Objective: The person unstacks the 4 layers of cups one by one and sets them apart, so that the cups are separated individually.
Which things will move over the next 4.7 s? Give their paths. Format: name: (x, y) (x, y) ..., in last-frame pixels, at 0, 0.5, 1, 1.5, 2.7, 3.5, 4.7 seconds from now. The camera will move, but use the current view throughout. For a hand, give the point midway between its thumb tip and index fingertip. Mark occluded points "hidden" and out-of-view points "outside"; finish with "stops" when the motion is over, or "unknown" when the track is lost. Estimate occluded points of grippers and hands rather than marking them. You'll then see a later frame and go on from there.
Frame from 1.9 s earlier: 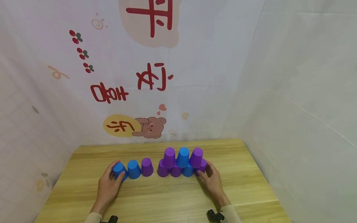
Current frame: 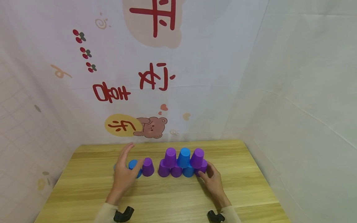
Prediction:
purple plastic cup: (170, 157) (170, 157) (170, 157) (170, 157) (166, 160) (155, 166) (149, 180)
left hand: (138, 152) (158, 151) (173, 153) (174, 153) (167, 156) (157, 164) (149, 177)

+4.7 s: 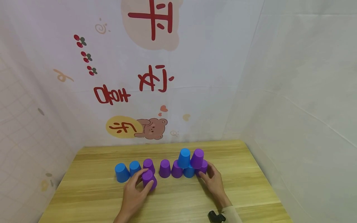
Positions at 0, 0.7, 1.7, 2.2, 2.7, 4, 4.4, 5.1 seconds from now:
left hand: (149, 177) (149, 177) (148, 178) (148, 177) (154, 174) (178, 158) (185, 155) (187, 153)

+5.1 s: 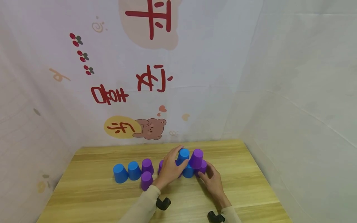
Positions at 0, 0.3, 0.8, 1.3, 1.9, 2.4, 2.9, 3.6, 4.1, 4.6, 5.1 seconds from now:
blue plastic cup: (183, 157) (182, 157) (179, 158) (176, 157) (165, 157) (154, 160) (147, 169) (144, 174) (145, 175) (141, 175) (132, 174)
left hand: (186, 154) (186, 154) (182, 155) (178, 154) (166, 155) (155, 158) (147, 165) (145, 172) (144, 173) (140, 171) (131, 172)

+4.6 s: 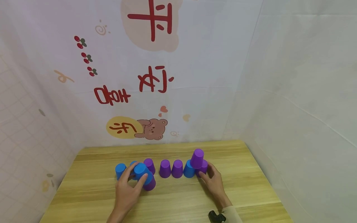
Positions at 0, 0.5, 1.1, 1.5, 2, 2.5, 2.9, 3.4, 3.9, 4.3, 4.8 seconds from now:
blue plastic cup: (142, 173) (134, 173) (133, 175) (134, 178) (136, 180) stops
left hand: (141, 170) (133, 171) (132, 174) (133, 177) (135, 178) (135, 179) (133, 177) (143, 167) (164, 160) (178, 158) (192, 153)

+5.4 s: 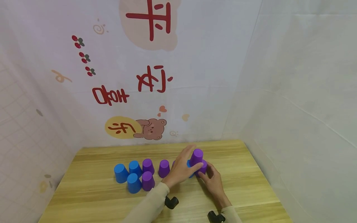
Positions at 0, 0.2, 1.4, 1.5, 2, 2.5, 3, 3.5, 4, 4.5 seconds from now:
purple plastic cup: (196, 157) (196, 157) (191, 156) (189, 156) (177, 156) (159, 159) (136, 166) (119, 172) (113, 177) (115, 183)
left hand: (200, 155) (200, 155) (193, 154) (192, 153) (178, 153) (158, 158) (134, 163) (115, 169) (108, 175) (111, 180)

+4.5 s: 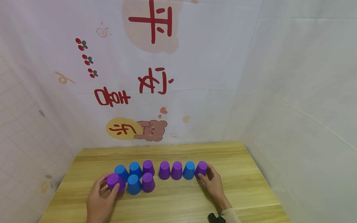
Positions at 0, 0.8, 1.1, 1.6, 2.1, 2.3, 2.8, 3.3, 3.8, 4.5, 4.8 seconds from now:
left hand: (112, 181) (116, 184) (116, 185) (116, 186) (116, 179) (121, 175) (138, 168) (154, 161) (163, 159) (173, 164) (171, 166)

